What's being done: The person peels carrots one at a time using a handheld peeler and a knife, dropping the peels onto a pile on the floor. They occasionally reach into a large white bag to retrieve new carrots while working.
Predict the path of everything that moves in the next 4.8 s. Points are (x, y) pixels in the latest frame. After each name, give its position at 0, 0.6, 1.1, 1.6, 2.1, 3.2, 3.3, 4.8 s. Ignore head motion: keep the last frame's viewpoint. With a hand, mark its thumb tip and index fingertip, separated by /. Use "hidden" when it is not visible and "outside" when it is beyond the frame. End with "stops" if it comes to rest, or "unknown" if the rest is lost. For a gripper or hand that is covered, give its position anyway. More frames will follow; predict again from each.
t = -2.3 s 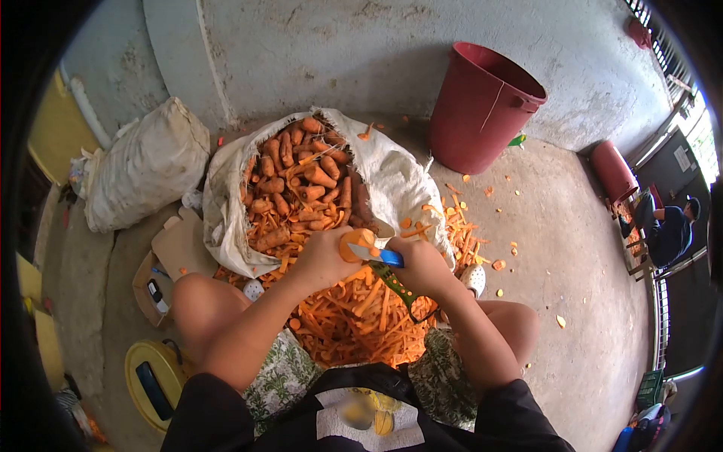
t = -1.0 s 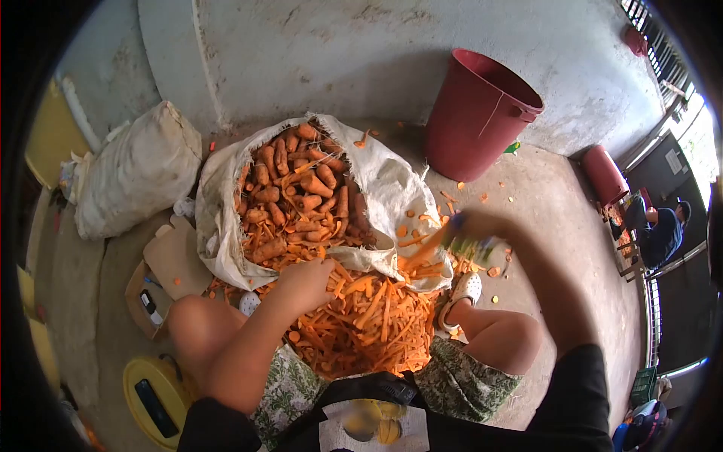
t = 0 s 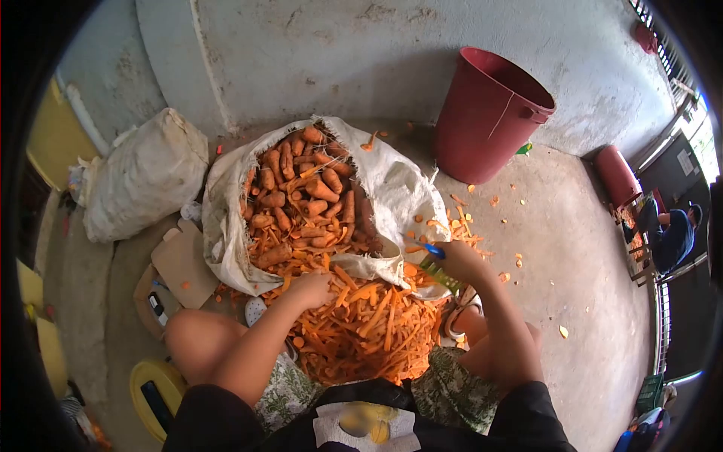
blue-handled knife: (427, 247) (438, 249) (434, 254) (438, 259) (434, 253) (451, 252) (452, 255) (480, 250)
green peeler with grater: (443, 277) (454, 274) (449, 277) (452, 281) (448, 276) (405, 287) (406, 287) (435, 270)
slender carrot: hidden (346, 254) (346, 254) (346, 254) (349, 248) (393, 310) (396, 311) (401, 307)
left hand: (332, 292)/(326, 282) (346, 266)/(340, 261) (350, 270)/(339, 276) (341, 260)/(333, 258) (344, 250)/(341, 247) (395, 282)/(410, 286) (395, 283)/(410, 285) (403, 283)/(416, 294)
right hand: (432, 257)/(437, 255) (444, 259)/(448, 258) (437, 262)/(442, 261) (444, 269)/(445, 267) (438, 262)/(443, 261) (428, 252)/(421, 268) (430, 256)/(425, 271) (465, 244)/(454, 253)

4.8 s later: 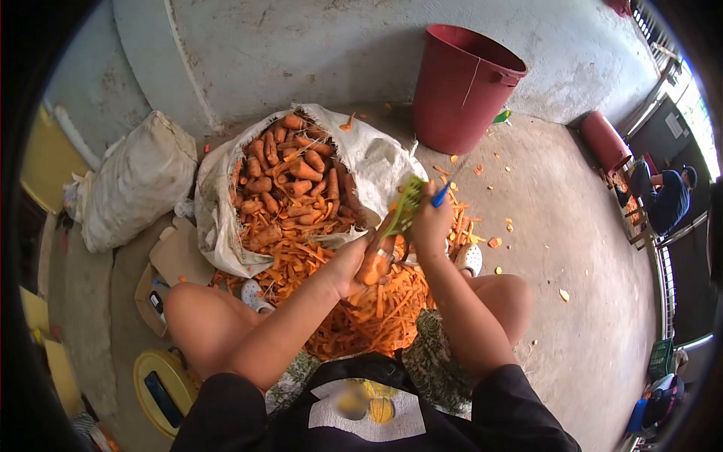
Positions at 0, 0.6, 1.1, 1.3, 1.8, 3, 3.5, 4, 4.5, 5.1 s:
blue-handled knife: (446, 189) (415, 198) (447, 187) (415, 200) (429, 197) (498, 171) (418, 192) (436, 186) (502, 172) (444, 178)
green peeler with grater: (404, 212) (380, 231) (403, 212) (382, 233) (386, 224) (453, 183) (387, 222) (393, 218) (460, 182) (411, 204)
slender carrot: (377, 255) (376, 260) (378, 259) (379, 264) (373, 262) (388, 263) (381, 262) (376, 256) (397, 269) (389, 268)
left hand: (374, 228)/(389, 239) (374, 230)/(390, 235) (378, 233)/(394, 248) (377, 233)/(393, 241) (373, 230)/(390, 242) (392, 238)/(403, 256) (380, 236)/(397, 244) (374, 232)/(389, 239) (397, 248)/(407, 263) (387, 243)/(402, 254)
right hand: (429, 183)/(421, 196) (399, 195)/(398, 207) (425, 182)/(414, 197) (399, 198)/(401, 211) (407, 193)/(403, 206) (479, 165)/(464, 175) (404, 189)/(405, 204) (415, 181)/(406, 197) (480, 169)/(468, 178) (433, 177)/(430, 191)

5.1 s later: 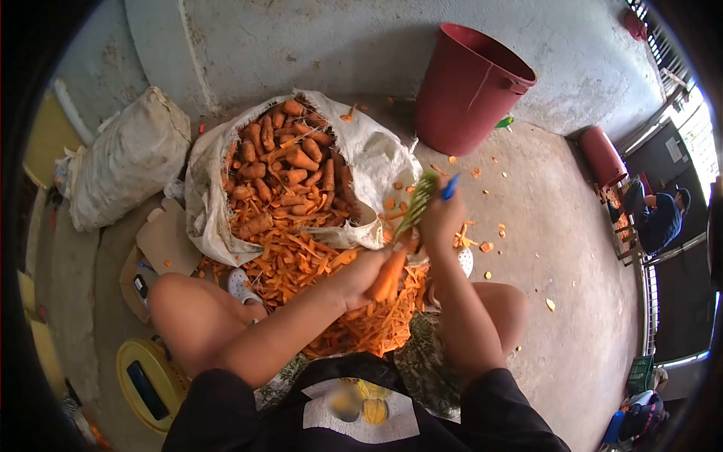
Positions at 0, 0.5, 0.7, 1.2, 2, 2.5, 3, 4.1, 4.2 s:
blue-handled knife: (453, 182) (416, 206) (449, 186) (419, 204) (421, 202) (451, 194) (393, 215) (394, 201) (394, 200)
green peeler with grater: (417, 206) (381, 237) (415, 205) (382, 234) (388, 229) (405, 221) (402, 253) (379, 275) (393, 258)
slender carrot: (390, 271) (377, 272) (384, 274) (377, 269) (378, 269) (381, 260) (361, 217) (380, 234) (375, 226)
left hand: (390, 245)/(405, 257) (378, 237)/(392, 246) (385, 247)/(398, 261) (379, 234)/(393, 244) (377, 231)/(395, 240) (379, 232)/(396, 246) (371, 225)/(365, 215) (391, 244)/(390, 222) (375, 233)/(373, 211)
right hand: (442, 181)/(437, 194) (401, 201)/(398, 216) (437, 181)/(431, 192) (402, 199)/(399, 214) (408, 198)/(408, 211) (430, 188)/(420, 200) (397, 226)/(405, 227) (352, 238)/(347, 222) (373, 213)/(364, 216)

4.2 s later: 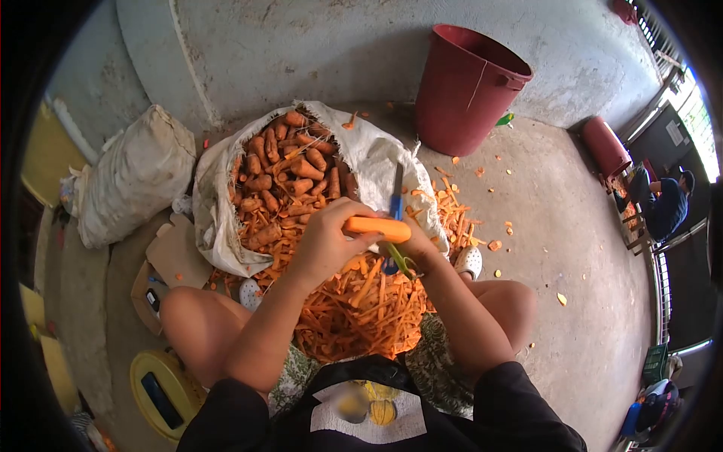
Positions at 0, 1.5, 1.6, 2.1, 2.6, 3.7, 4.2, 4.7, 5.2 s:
blue-handled knife: (396, 203) (390, 225) (383, 228) (528, 48) (421, 208) (398, 203) (414, 210) (405, 212) (396, 211)
green peeler with grater: (399, 260) (382, 276) (381, 276) (507, 77) (431, 234) (417, 226) (433, 235) (424, 234) (415, 231)
slender carrot: (377, 229) (358, 242) (358, 242) (470, 46) hidden hidden hidden hidden hidden
left hand: (378, 236)/(375, 215) (350, 254)/(351, 237) (347, 256)/(350, 239) (349, 259)/(341, 227) (330, 245)/(320, 235) (339, 241)/(335, 241) (332, 238)/(324, 229) (285, 216)/(283, 219) (254, 228)/(252, 228)
right hand: (377, 217)/(369, 221) (368, 242)/(363, 242) (363, 246)/(359, 247) (501, 57)/(495, 58) (429, 213)/(436, 214) (411, 209)/(416, 208) (422, 217)/(428, 217) (413, 217)/(418, 215) (403, 215)/(410, 215)

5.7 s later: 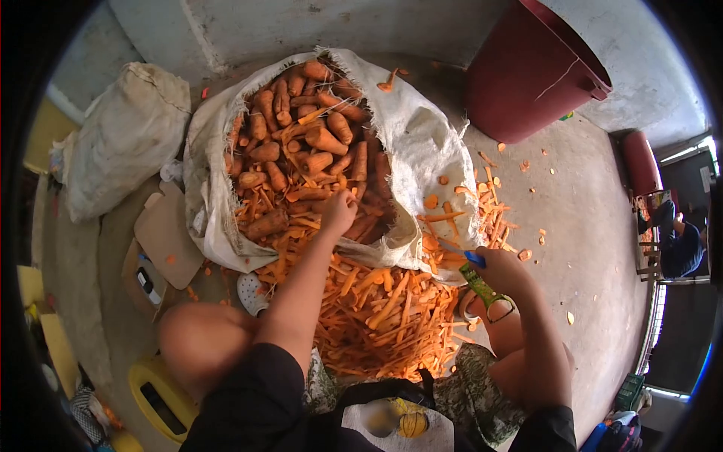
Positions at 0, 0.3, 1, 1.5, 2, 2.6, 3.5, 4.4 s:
blue-handled knife: (468, 255) (485, 256) (502, 252) (545, 214) (540, 304) (558, 267) (468, 308) (533, 259)
green peeler with grater: (482, 289) (496, 290) (508, 276) (515, 256) (465, 350) (498, 284) (415, 341) (476, 275)
thick carrot: (339, 127) (339, 127) (363, 137) (399, 154) (431, 358) (417, 370) (403, 358) (406, 369)
left hand: (353, 201)/(350, 198) (343, 156)/(343, 145) (346, 134)/(352, 127) (403, 131)/(409, 132) (443, 331)/(473, 337) (424, 353)/(438, 358) (396, 332)/(422, 339) (420, 355)/(430, 357)
right hand: (475, 265)/(480, 263) (489, 266)/(494, 265) (511, 260)/(511, 253) (522, 223)/(518, 233) (512, 308)/(496, 322) (536, 264)/(516, 269) (453, 307)/(445, 310) (514, 254)/(493, 261)

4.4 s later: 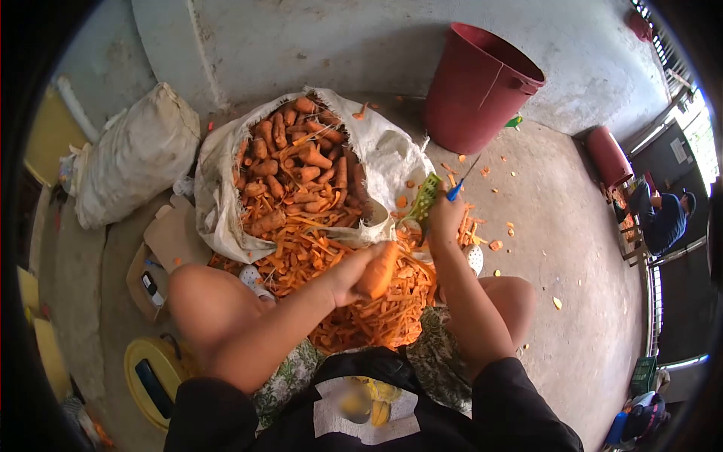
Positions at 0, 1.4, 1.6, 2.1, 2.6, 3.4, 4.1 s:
blue-handled knife: (460, 185) (469, 188) (437, 197) (455, 191) (402, 207) (412, 203) (414, 204)
green peeler with grater: (421, 203) (430, 204) (392, 222) (424, 205) (371, 238) (379, 228) (378, 232)
thick carrot: (377, 270) (388, 281) (367, 263) (384, 285) (368, 269) stops
left hand: (382, 241)/(394, 255) (391, 249)/(400, 262) (369, 232)/(386, 245) (391, 257)/(404, 276) (363, 236)/(380, 245) (367, 242)/(384, 250) (367, 243)/(381, 254)
right hand: (444, 183)/(431, 193) (450, 187)/(443, 194) (409, 199)/(404, 207) (446, 185)/(440, 195) (388, 207)/(393, 217) (398, 197)/(399, 209) (399, 200)/(396, 213)

